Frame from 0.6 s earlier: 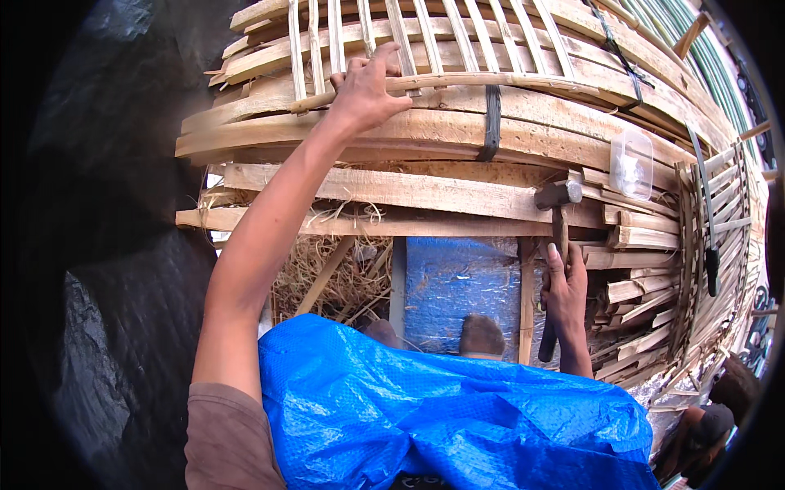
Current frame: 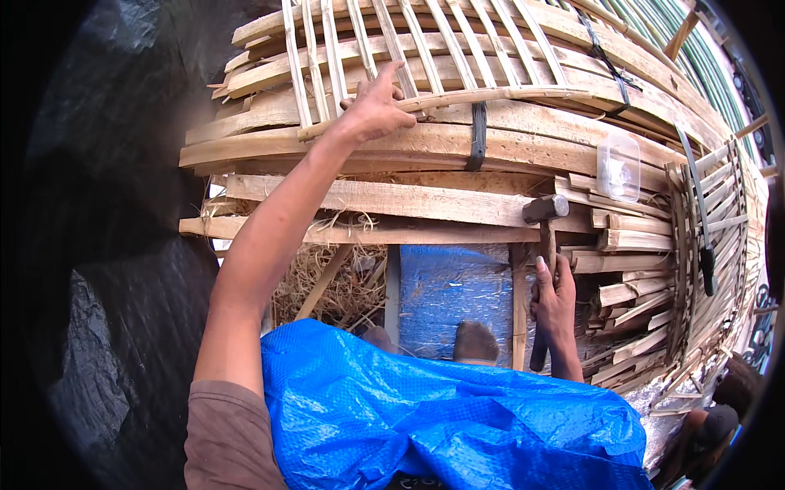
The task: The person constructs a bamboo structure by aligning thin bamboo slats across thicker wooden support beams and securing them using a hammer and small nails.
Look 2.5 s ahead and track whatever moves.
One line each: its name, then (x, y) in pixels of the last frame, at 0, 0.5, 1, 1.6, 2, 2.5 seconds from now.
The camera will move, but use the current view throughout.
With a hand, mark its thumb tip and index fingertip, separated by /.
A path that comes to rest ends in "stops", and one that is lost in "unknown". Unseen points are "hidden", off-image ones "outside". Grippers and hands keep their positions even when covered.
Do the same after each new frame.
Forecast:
hammer with wooden handle: (547, 251) (549, 256) (530, 301) (534, 314) (534, 313) (524, 317)
left hand: (409, 123)/(399, 65) (416, 125)/(402, 68) (388, 129)/(372, 85) (407, 130)/(390, 95) (402, 120)/(395, 99) (386, 106)/(375, 83)
right hand: (540, 260)/(538, 261) (540, 266)/(539, 266) (522, 317)/(533, 305) (529, 330)/(543, 316) (529, 327)/(543, 310) (533, 169)/(534, 154)

